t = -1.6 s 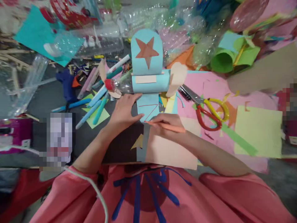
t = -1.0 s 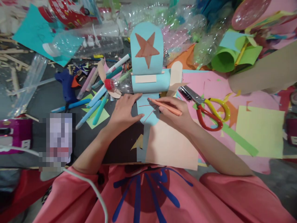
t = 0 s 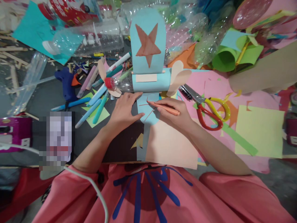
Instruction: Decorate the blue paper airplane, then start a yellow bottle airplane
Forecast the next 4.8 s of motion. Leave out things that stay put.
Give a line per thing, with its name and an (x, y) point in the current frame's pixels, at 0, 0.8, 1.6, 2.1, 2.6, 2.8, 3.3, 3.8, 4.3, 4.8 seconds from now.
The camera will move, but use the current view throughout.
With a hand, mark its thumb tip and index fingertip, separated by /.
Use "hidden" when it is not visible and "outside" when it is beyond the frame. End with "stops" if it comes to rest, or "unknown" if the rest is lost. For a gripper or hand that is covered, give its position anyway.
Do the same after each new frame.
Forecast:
orange marker pen: (164, 108) (164, 114) (165, 118) (166, 105) (165, 106) (166, 107) (170, 111) (173, 114) (174, 115) (180, 108)
right hand: (156, 108)/(151, 106) (153, 114)/(151, 115) (154, 119)/(153, 122) (159, 105)/(155, 102) (158, 105)/(153, 103) (158, 106)/(154, 105) (160, 108)/(162, 114) (166, 112)/(169, 118) (167, 114)/(171, 119) (180, 95)/(170, 110)

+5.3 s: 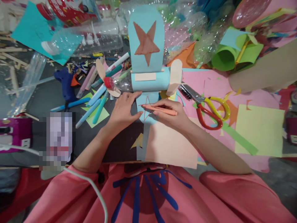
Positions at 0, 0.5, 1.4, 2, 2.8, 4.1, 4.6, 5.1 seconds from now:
orange marker pen: (159, 110) (156, 109) (164, 113) (174, 114) (168, 103) (165, 102) stops
right hand: (151, 113)/(149, 110) (148, 114)/(146, 109) (152, 114)/(155, 117) (164, 115)/(173, 118) (160, 102)/(157, 102) (157, 102)/(154, 100) (157, 98)/(157, 100) (157, 98)/(157, 99)

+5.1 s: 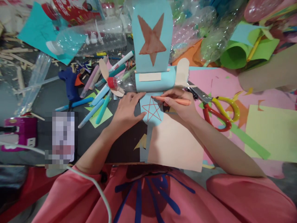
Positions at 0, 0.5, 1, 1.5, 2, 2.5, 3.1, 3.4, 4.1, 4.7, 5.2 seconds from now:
right hand: (162, 98)/(162, 99) (160, 99)/(160, 101) (158, 103)/(158, 105) (158, 104)/(157, 106) (160, 100)/(161, 101) (157, 104)/(158, 107) (158, 102)/(159, 103) (158, 103)/(159, 105) (159, 102)/(161, 105) (159, 103)/(161, 106) (160, 100)/(161, 102)

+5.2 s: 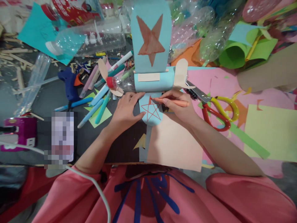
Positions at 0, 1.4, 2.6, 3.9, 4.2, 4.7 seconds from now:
orange marker pen: (170, 102) (171, 102) (173, 103) (160, 109) stops
right hand: (159, 100)/(160, 101) (159, 99)/(162, 103) (160, 100)/(161, 104) (151, 110)/(147, 109) stops

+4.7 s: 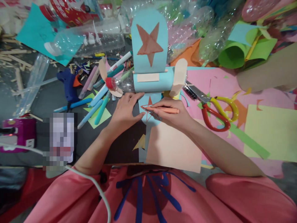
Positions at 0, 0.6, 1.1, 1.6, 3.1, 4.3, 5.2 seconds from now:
right hand: (150, 110)/(147, 110) (151, 108)/(148, 109) (151, 109)/(149, 110) (152, 109)/(150, 111) (153, 107)/(151, 109) (154, 110)/(154, 113) (154, 108)/(156, 112)

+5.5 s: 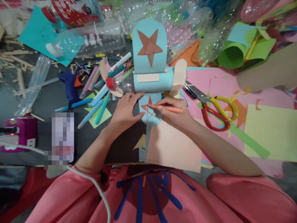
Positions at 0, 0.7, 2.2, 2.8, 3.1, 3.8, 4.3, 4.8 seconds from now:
orange marker pen: (165, 108) (166, 108) (168, 109) (167, 114) (168, 117) (167, 119) (167, 121) (167, 117)
right hand: (154, 107)/(154, 110) (156, 106)/(155, 110) (158, 108)/(156, 111) (154, 114)/(150, 115) (154, 116)/(153, 115) (153, 118)/(153, 120) (153, 121)/(154, 124) (153, 116)/(156, 118)

